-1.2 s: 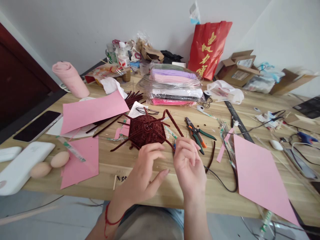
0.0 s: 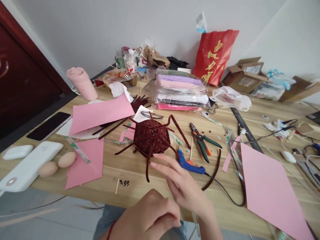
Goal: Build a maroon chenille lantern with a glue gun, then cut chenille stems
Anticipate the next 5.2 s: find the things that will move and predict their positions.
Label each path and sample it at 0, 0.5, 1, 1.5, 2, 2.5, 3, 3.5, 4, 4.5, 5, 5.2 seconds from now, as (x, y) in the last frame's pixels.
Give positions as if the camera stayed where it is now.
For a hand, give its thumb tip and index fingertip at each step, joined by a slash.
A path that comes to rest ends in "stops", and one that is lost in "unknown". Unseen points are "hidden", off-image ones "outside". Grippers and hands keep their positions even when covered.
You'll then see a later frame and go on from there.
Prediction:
maroon chenille lantern: (151, 138) (151, 138) (151, 138) (151, 137) (154, 144) (156, 144) (156, 145) (157, 145) (151, 140) (152, 141) (152, 139) (153, 138)
left hand: (178, 220)/(181, 226) (129, 159)/(125, 169) (133, 161)/(139, 163) (142, 148)/(140, 158) (141, 153)/(139, 162) (144, 159)/(139, 171) (144, 158)/(141, 170) (146, 160)/(142, 173) (146, 159)/(142, 169) (151, 160)/(147, 170) (154, 157)/(156, 165) (166, 163)/(168, 153)
right hand: (166, 177)/(150, 167) (190, 160)/(185, 156) (178, 140)/(174, 145) (167, 136)/(169, 136) (169, 144)/(177, 143) (172, 151)/(182, 147) (175, 154)/(184, 146) (176, 155)/(183, 148) (174, 146)/(174, 148) (172, 145)/(171, 147) (176, 134)/(171, 135) (173, 125)/(167, 124)

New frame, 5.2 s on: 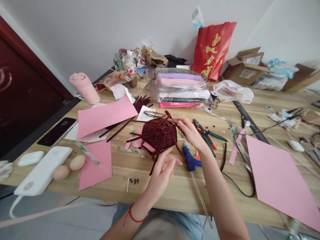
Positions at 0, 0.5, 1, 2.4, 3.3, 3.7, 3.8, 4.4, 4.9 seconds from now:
left hand: (174, 158)/(175, 149) (142, 159)/(148, 153) (150, 164)/(159, 166) (152, 165)/(157, 166) (152, 164)/(153, 168) (152, 164)/(153, 167) (151, 163)/(153, 166) (152, 162)/(155, 164) (153, 159)/(155, 161)
right hand: (179, 121)/(172, 121) (181, 157)/(175, 163) (156, 178)/(148, 177) (156, 185)/(150, 182) (158, 177)/(152, 173) (157, 166)/(149, 164) (157, 165)/(149, 163) (156, 161)/(154, 162) (154, 160)/(158, 158)

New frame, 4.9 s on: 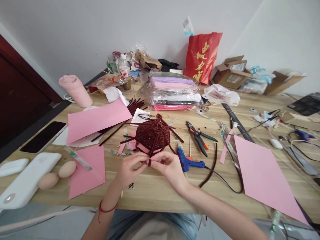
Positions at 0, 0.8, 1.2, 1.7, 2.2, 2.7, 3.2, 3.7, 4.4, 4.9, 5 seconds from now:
right hand: (149, 162)/(152, 161) (147, 163)/(153, 161) (156, 185)/(148, 179) (150, 169)/(145, 165) (149, 155)/(150, 158) (144, 166)/(148, 167) (144, 163)/(147, 163) (143, 163)/(148, 163) (148, 162)/(148, 165) (153, 158)/(151, 162) (153, 159)/(151, 163)

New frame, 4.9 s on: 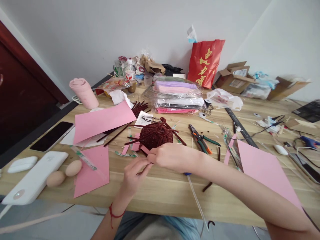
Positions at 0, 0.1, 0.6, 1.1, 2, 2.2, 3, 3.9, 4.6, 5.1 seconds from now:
left hand: (150, 163)/(152, 164) (150, 163)/(153, 164) (150, 162)/(153, 164) (149, 162)/(152, 166) (148, 162)/(152, 163) (148, 163)/(150, 169) (149, 161)/(151, 160) (149, 159)/(150, 157) (152, 156)/(151, 155) (149, 156)/(150, 156)
right hand: (157, 160)/(156, 163) (158, 160)/(156, 164) (156, 160)/(157, 164) (155, 163)/(152, 166) (155, 161)/(153, 163) (147, 167)/(153, 171) (155, 156)/(151, 159) (156, 153)/(151, 156) (154, 152)/(154, 153) (166, 147)/(158, 147)

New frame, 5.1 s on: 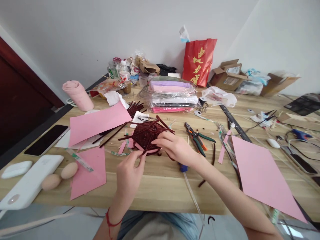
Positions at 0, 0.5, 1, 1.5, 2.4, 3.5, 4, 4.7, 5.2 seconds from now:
left hand: (143, 154)/(144, 155) (136, 154)/(137, 156) (129, 149)/(131, 147) (147, 169)/(149, 167) (154, 166)/(153, 169) (152, 163)/(151, 163) unknown
right hand: (160, 145)/(152, 145) (166, 171)/(161, 174) (155, 183)/(149, 181) (153, 185)/(148, 184) (147, 178)/(148, 180) (158, 182)/(150, 179) (155, 174)/(148, 174) (151, 164)/(149, 168) (147, 166)/(149, 169)

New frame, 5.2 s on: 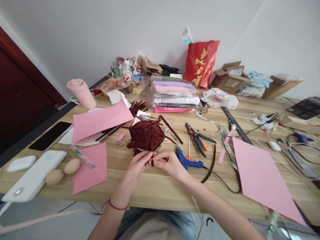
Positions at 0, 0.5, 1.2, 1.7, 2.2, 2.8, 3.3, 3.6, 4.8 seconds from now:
right hand: (148, 163)/(150, 167) (151, 161)/(149, 163) (154, 160)/(148, 159) (152, 160)/(151, 160) unknown

